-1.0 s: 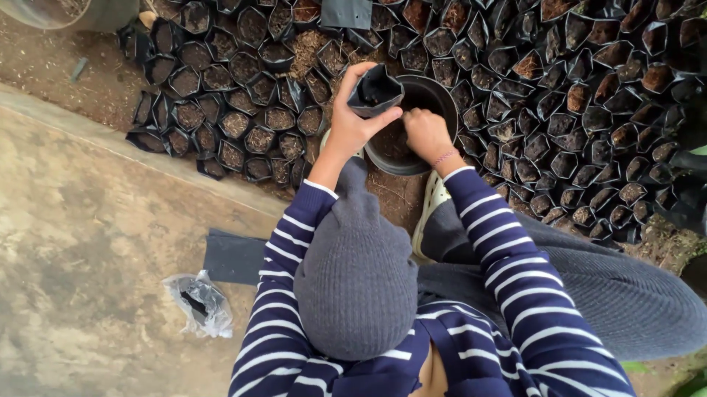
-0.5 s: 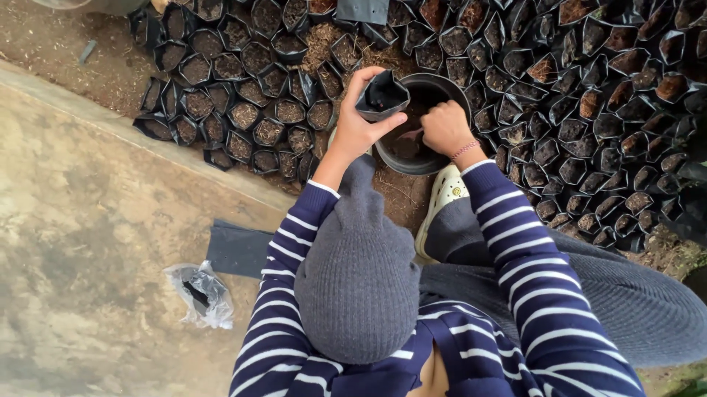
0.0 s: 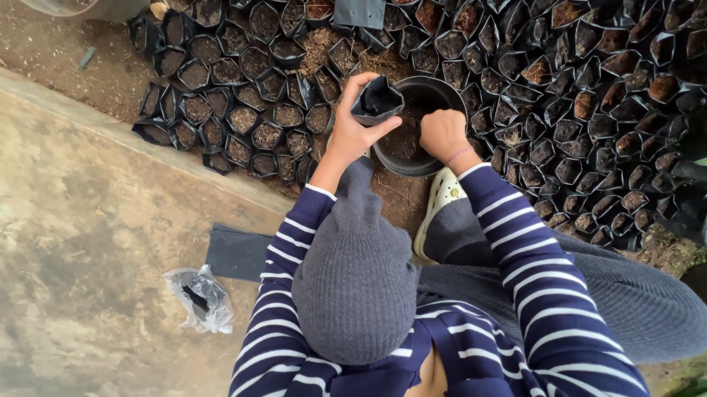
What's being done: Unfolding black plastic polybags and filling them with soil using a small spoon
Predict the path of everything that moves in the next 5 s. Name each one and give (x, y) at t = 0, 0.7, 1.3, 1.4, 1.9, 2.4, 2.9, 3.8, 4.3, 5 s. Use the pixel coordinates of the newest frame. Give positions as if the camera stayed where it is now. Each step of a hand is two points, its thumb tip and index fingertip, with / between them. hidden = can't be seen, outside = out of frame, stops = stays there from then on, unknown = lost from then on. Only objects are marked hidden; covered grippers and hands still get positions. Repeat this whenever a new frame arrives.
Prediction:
small pink spoon: (409, 136) (404, 137) (411, 109) (411, 109) (406, 103) (406, 134) (415, 136) (391, 105) (442, 74) (405, 136)
left hand: (400, 117)/(380, 79) (398, 117)/(374, 74) (397, 114)/(378, 79) (397, 115)/(378, 79) (394, 119)/(370, 78) (397, 123)/(372, 80) (393, 127)/(370, 85) (394, 128)/(372, 91) (389, 118)/(367, 88) (388, 119)/(362, 86)
right hand: (429, 130)/(430, 133) (418, 130)/(420, 137) (426, 128)/(422, 117) (425, 129)/(422, 121) (421, 113)/(420, 102) (418, 138)/(415, 138) (427, 133)/(424, 136) (426, 109)/(413, 105) (479, 81)/(474, 85) (422, 138)/(420, 139)

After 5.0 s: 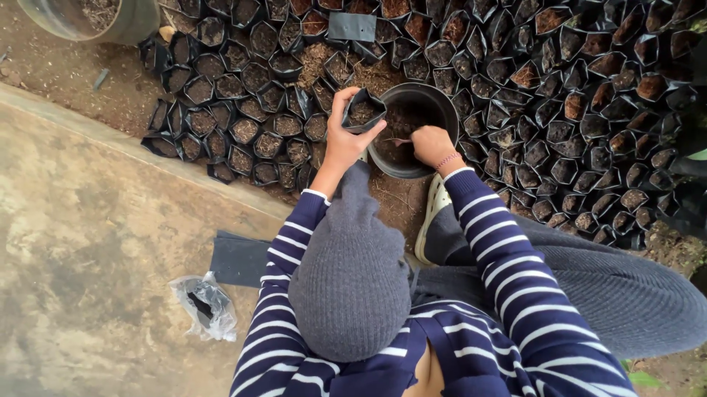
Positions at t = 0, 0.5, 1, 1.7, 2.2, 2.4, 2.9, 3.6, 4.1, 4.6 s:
small pink spoon: (403, 141) (413, 141) (431, 98) (388, 103) (417, 87) (426, 121) (403, 151) (400, 116) (404, 141) (431, 99)
left hand: (383, 120)/(357, 89) (383, 123)/(356, 90) (381, 125)/(363, 93) (378, 123)/(357, 92) (372, 120)/(350, 92) (367, 111)/(342, 87) (372, 114)/(345, 88) (371, 113)/(345, 88) (372, 113)/(345, 88) (378, 121)/(352, 93)
right hand: (420, 142)/(419, 144) (426, 133)/(428, 137) (475, 90)/(457, 101) (433, 92)/(411, 91) (468, 83)/(450, 87) (440, 120)/(451, 123) (416, 145)/(419, 148) (417, 131)/(415, 126) (418, 136)/(419, 138) (468, 84)/(457, 105)

